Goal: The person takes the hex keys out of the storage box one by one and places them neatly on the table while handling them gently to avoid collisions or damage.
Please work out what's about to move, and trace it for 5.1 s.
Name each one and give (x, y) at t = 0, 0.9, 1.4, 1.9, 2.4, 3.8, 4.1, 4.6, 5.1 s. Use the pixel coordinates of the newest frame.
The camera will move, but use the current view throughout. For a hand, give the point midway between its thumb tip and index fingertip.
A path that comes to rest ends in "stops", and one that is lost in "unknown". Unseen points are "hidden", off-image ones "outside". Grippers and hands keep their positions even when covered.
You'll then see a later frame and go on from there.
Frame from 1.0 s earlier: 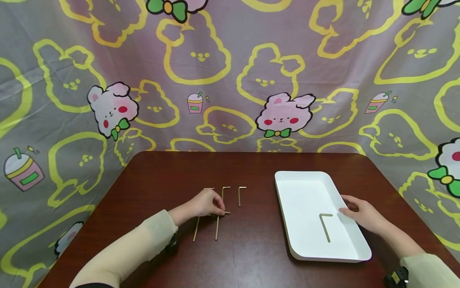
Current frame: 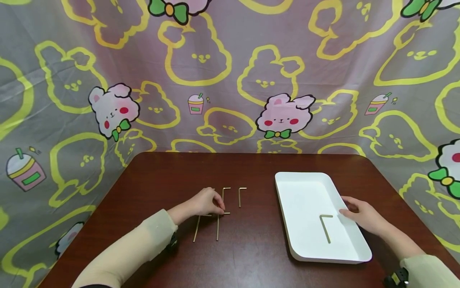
left hand: (223, 213) (247, 196) (279, 195) (308, 185) (326, 193) (323, 212) (324, 216) stops

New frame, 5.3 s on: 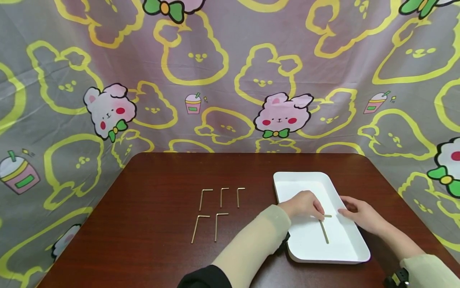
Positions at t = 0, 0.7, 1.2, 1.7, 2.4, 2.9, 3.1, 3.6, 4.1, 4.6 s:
brass-colored L-shaped hex key: (323, 227) (317, 228) (315, 228) (317, 228) (317, 226) (317, 215) (317, 212) (311, 211) (295, 207) (270, 205)
left hand: (324, 218) (322, 219) (320, 219) (321, 218) (324, 216) (324, 205) (323, 202) (317, 199) (301, 194) (275, 193)

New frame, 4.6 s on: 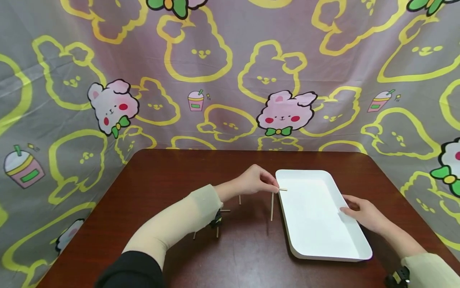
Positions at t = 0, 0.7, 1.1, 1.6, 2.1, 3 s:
brass-colored L-shaped hex key: (272, 203) (241, 214) (240, 218) (237, 221) stops
left hand: (278, 191) (246, 202) (245, 207) (243, 211) stops

